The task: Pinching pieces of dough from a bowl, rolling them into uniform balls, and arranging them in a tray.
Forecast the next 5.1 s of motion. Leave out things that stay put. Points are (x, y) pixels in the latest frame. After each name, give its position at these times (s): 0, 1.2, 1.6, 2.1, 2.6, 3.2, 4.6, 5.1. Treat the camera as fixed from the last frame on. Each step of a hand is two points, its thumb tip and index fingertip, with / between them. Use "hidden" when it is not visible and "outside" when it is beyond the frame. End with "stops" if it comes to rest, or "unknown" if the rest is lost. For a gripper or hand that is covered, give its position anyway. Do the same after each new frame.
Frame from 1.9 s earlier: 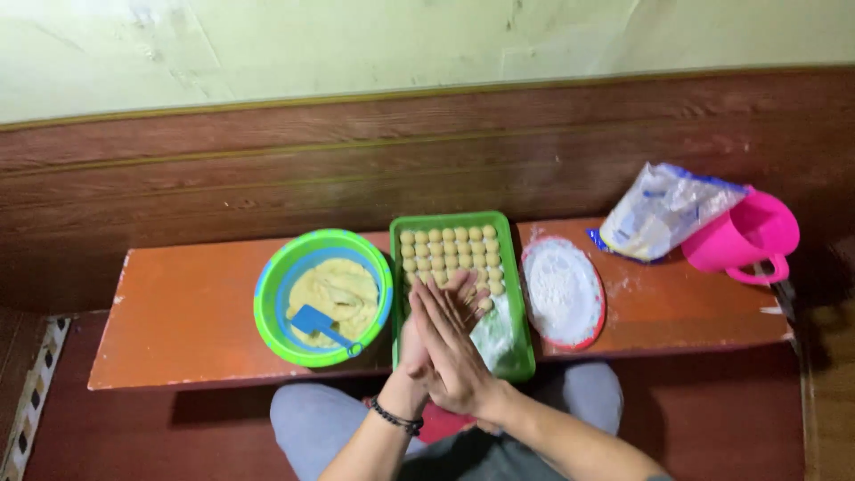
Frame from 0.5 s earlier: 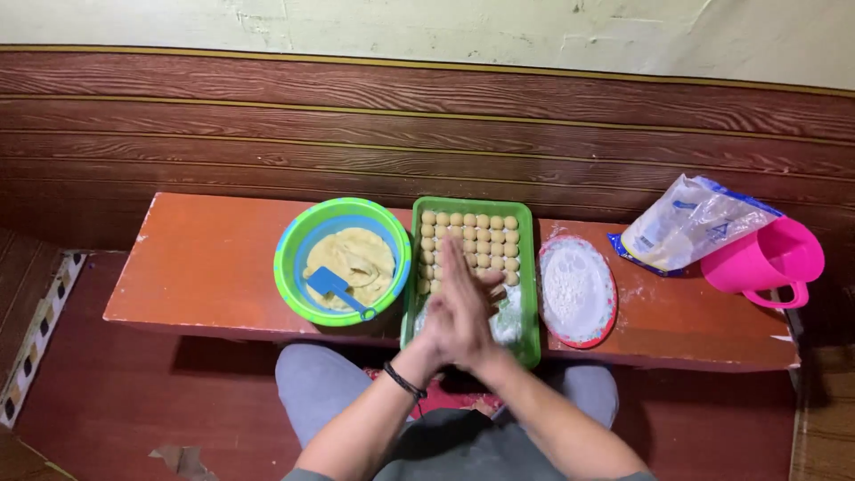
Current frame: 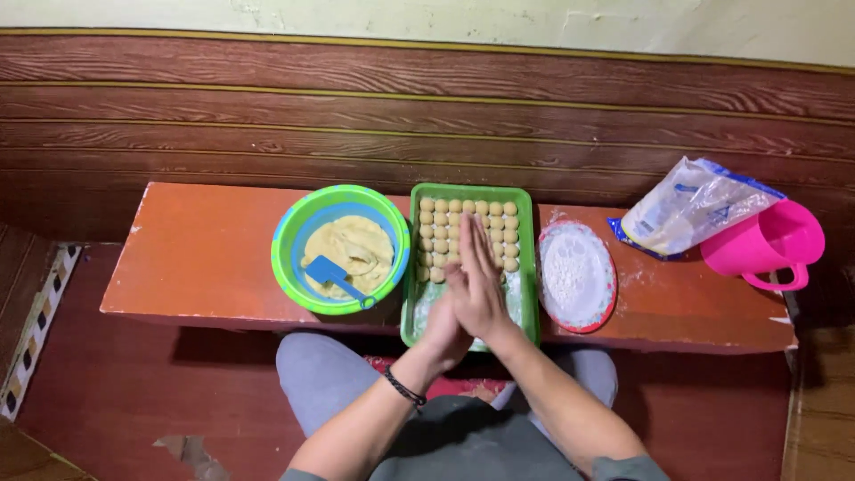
pale yellow dough ball: hidden (465, 272) (465, 281) (445, 293) hidden hidden hidden (462, 281)
left hand: (449, 269)/(469, 259) (460, 259)/(474, 256) (456, 261)/(474, 276) (434, 263)/(460, 263) (447, 284)/(487, 279) (451, 279)/(483, 274) (458, 290)/(481, 292) (451, 263)/(475, 268)
right hand: (445, 274)/(457, 227) (459, 284)/(460, 247) (452, 289)/(458, 261) (444, 295)/(449, 260) (430, 316)/(431, 267) (422, 319)/(420, 302) (436, 295)/(441, 245) (469, 284)/(469, 252)

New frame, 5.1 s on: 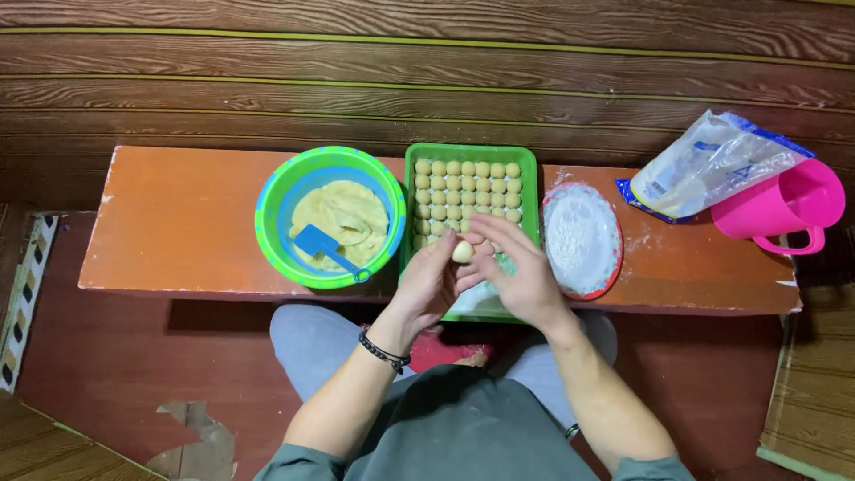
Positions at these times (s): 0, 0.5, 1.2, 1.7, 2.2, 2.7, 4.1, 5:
pale yellow dough ball: (462, 253) (465, 258) hidden hidden hidden (452, 250) (458, 259) (454, 270)
left hand: (450, 232)/(476, 236) (457, 243)/(474, 234) (477, 230)/(499, 222) (437, 222)/(479, 218) (469, 239)/(502, 247) (444, 220)/(467, 205) (435, 219)/(481, 212) (426, 219)/(480, 212)
right hand: (471, 257)/(470, 221) (459, 273)/(464, 232) (469, 242)/(477, 192) (440, 271)/(453, 211) (434, 267)/(440, 218) (486, 260)/(491, 226) (463, 281)/(479, 227) (451, 285)/(466, 236)

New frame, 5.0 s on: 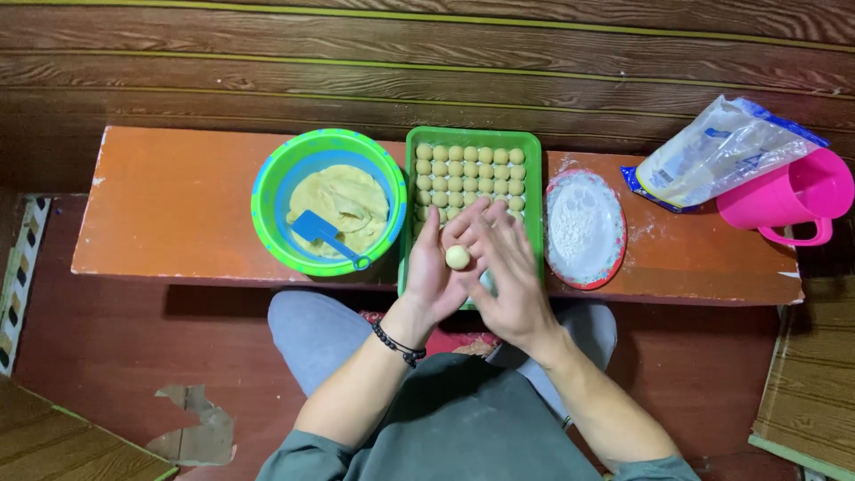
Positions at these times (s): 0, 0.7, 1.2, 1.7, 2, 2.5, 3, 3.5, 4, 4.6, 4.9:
left hand: (429, 206)/(484, 199) (454, 215)/(471, 195) (439, 211)/(468, 195) (439, 192)/(494, 198) (436, 191)/(493, 198) (420, 199)/(464, 186) (430, 204)/(475, 187) (447, 207)/(482, 194) (438, 197)/(493, 196) (437, 206)/(477, 189) (432, 202)/(486, 194)
right hand: (454, 274)/(471, 224) (474, 284)/(489, 226) (463, 292)/(474, 238) (462, 276)/(456, 236) (461, 274)/(455, 239) (461, 279)/(476, 218) (451, 301)/(462, 228) (451, 289)/(460, 229) (458, 276)/(456, 235) (466, 298)/(471, 238) (456, 282)/(455, 236)

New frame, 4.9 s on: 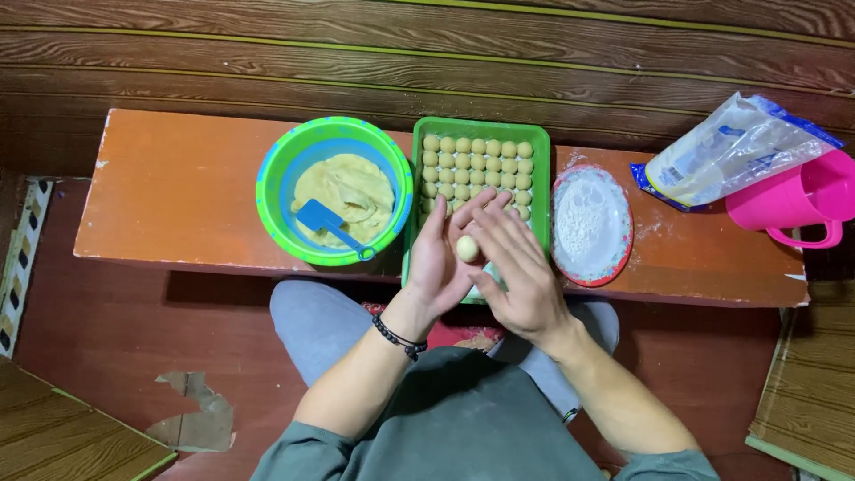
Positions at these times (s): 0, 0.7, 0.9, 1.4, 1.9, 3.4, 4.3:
left hand: (437, 194)/(492, 187) (431, 190)/(489, 178) (432, 191)/(492, 177) (427, 193)/(483, 170) (431, 196)/(458, 166) (443, 182)/(506, 180) (451, 189)/(505, 195)
right hand: (460, 276)/(461, 229) (455, 276)/(452, 237) (455, 263)/(465, 220) (457, 265)/(479, 220) (448, 285)/(479, 225) (467, 272)/(481, 222) (478, 265)/(453, 247)

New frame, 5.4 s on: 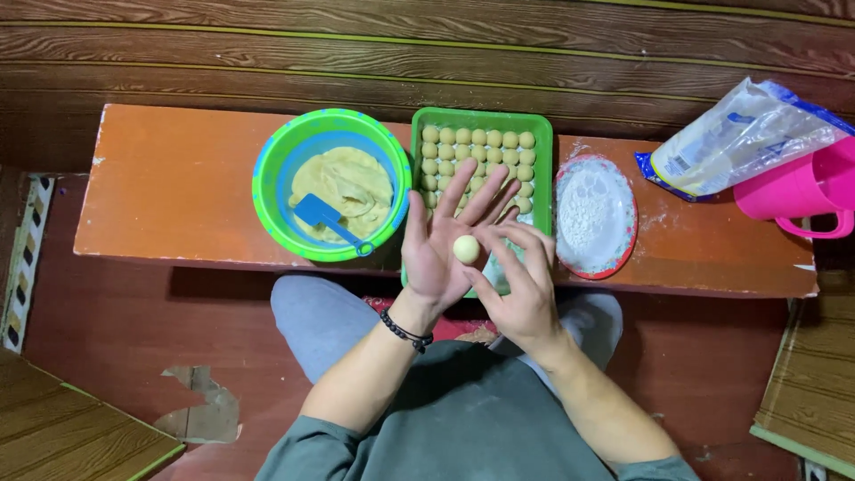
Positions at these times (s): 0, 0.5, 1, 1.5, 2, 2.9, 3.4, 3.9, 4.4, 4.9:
left hand: (405, 192)/(468, 159) (409, 197)/(479, 162) (442, 185)/(510, 185) (426, 194)/(489, 171) (431, 190)/(492, 176) (406, 189)/(470, 171) (413, 205)/(469, 172) (423, 192)/(483, 176) (412, 197)/(469, 176) (402, 194)/(464, 170)
right hand: (465, 265)/(484, 225) (459, 269)/(473, 230) (463, 274)/(459, 237) (462, 265)/(459, 237) (460, 265)/(454, 247) (484, 259)/(483, 214) (453, 259)/(451, 228) (462, 268)/(449, 243) (452, 265)/(449, 233) (470, 268)/(471, 226)

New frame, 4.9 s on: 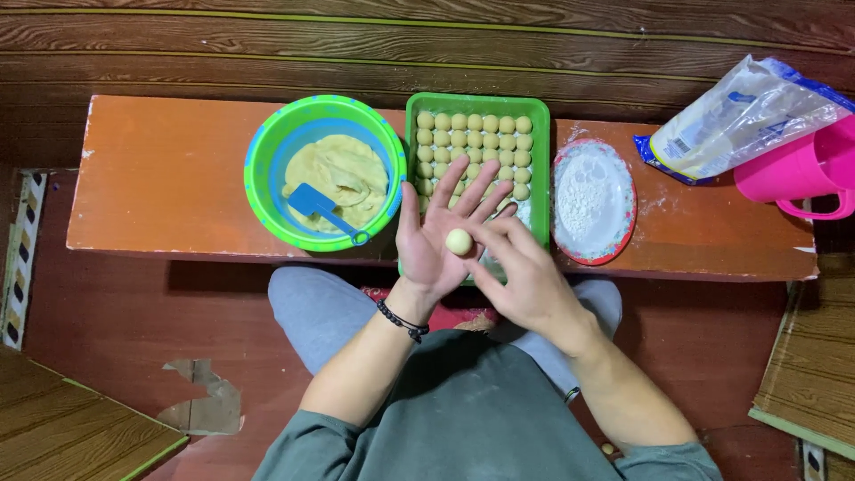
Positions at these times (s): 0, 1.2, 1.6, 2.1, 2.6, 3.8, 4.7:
pale yellow dough ball: (458, 242) (467, 258) (465, 261) (452, 238) (462, 244) (475, 263) (464, 268)
left hand: (398, 184)/(461, 158) (441, 185)/(508, 188) (449, 183)/(516, 198) (430, 194)/(459, 171) (441, 193)/(481, 169) (442, 197)/(499, 182) (434, 215)/(480, 204)
right hand: (469, 259)/(469, 216) (463, 279)/(451, 244) (458, 280)/(445, 244) (467, 269)/(499, 213) (457, 285)/(487, 220) (465, 279)/(467, 241) (463, 276)/(460, 255)

